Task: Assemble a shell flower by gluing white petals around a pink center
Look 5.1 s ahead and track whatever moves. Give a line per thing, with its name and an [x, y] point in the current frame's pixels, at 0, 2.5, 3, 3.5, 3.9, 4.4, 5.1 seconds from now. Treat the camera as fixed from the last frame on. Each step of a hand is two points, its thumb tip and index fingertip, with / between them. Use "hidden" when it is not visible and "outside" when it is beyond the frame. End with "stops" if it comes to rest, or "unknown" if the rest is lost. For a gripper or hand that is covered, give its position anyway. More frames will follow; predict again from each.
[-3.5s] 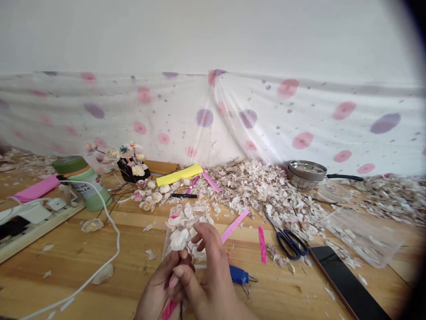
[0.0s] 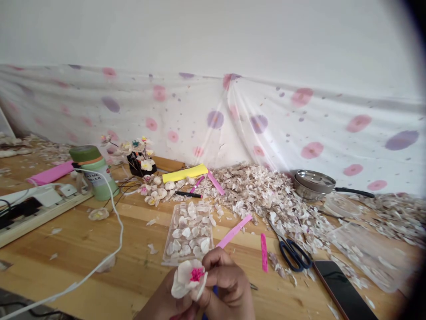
white shell flower with pink center on a wire stem: [192, 276] hidden hidden [141, 201] [182, 208] [194, 224] [206, 183]
right hand: [186, 301]/[188, 292] [194, 246]/[193, 251] [191, 247]/[188, 251] [190, 235]/[189, 241] [181, 246]/[181, 256] [177, 260]/[171, 260] [215, 216]/[212, 225]

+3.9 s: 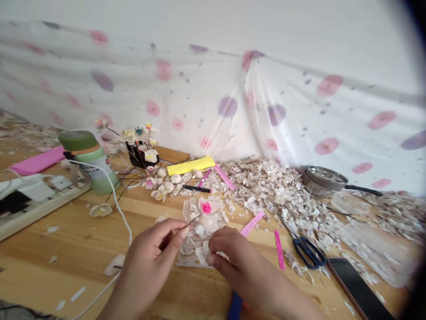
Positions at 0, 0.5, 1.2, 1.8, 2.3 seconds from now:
white shell flower with pink center on a wire stem: [208, 212] [231, 235] [250, 188] [223, 204] [217, 235]
white shell petal: hidden hidden [260, 237] [253, 238] [233, 254]
left hand: [187, 230]/[189, 229] [198, 256]/[203, 250] [251, 236]/[244, 220] [253, 245]/[231, 223] [238, 266]/[213, 236]
right hand: [210, 256]/[212, 268] [216, 278]/[208, 279] [270, 233]/[259, 240] [263, 249]/[256, 254] [247, 268]/[235, 279]

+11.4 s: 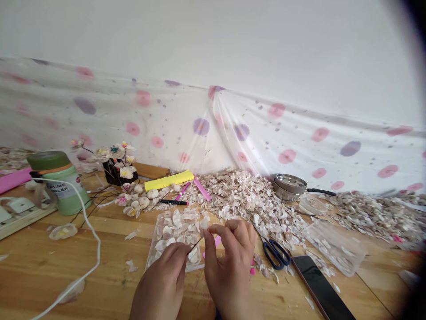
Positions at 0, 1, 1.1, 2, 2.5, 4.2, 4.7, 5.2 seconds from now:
white shell flower with pink center on a wire stem: [207, 231] [182, 212] [187, 212] [200, 222] [197, 222] [208, 250] [201, 237] [200, 236]
white shell petal: hidden [204, 248] [218, 239] [210, 229] [208, 227] [220, 262] [214, 245] hidden
left hand: [182, 256]/[193, 251] [199, 251]/[193, 245] [199, 246]/[197, 244] [200, 252]/[202, 267] [195, 257]/[202, 245] unknown
right hand: [211, 229]/[208, 232] [204, 248]/[204, 253] [215, 241]/[214, 248] [211, 231]/[206, 239] [208, 229]/[214, 226] [210, 253]/[201, 255] [202, 254]/[200, 255] [199, 245]/[197, 263]

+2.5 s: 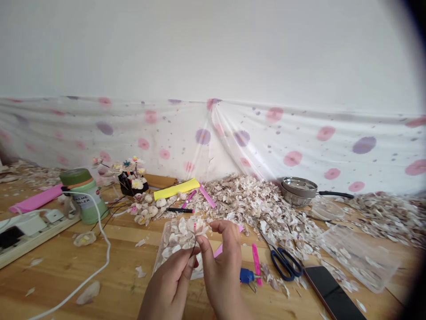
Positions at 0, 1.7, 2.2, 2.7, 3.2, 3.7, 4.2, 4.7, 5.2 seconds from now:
white shell flower with pink center on a wire stem: [194, 227] [199, 252] [197, 241] [196, 241] [190, 239] [195, 236] [211, 254] [207, 269] [210, 269]
white shell petal: [202, 231] [211, 264] [208, 249] hidden hidden hidden hidden hidden hidden
right hand: [202, 233]/[209, 230] [202, 255]/[193, 257] [196, 257]/[194, 258] [194, 249]/[191, 265] [188, 245]/[184, 264] [200, 243]/[198, 264] [209, 260]/[203, 266] [212, 266]/[205, 278] [210, 274]/[204, 280]

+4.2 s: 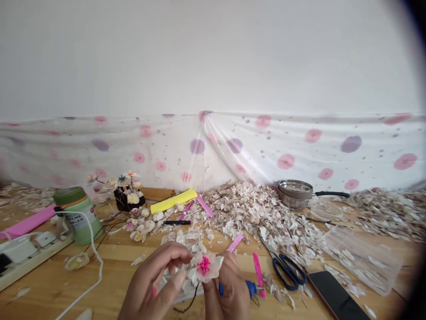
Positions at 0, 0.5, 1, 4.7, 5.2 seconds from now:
white shell flower with pink center on a wire stem: [205, 266] [201, 282] [204, 282] hidden hidden
left hand: [187, 264]/[191, 270] [195, 256]/[187, 280] [196, 254]/[194, 267] unknown
right hand: [203, 272]/[197, 279] [207, 278]/[199, 292] [204, 286]/[198, 294] [208, 286]/[200, 287] [239, 242]/[243, 261]

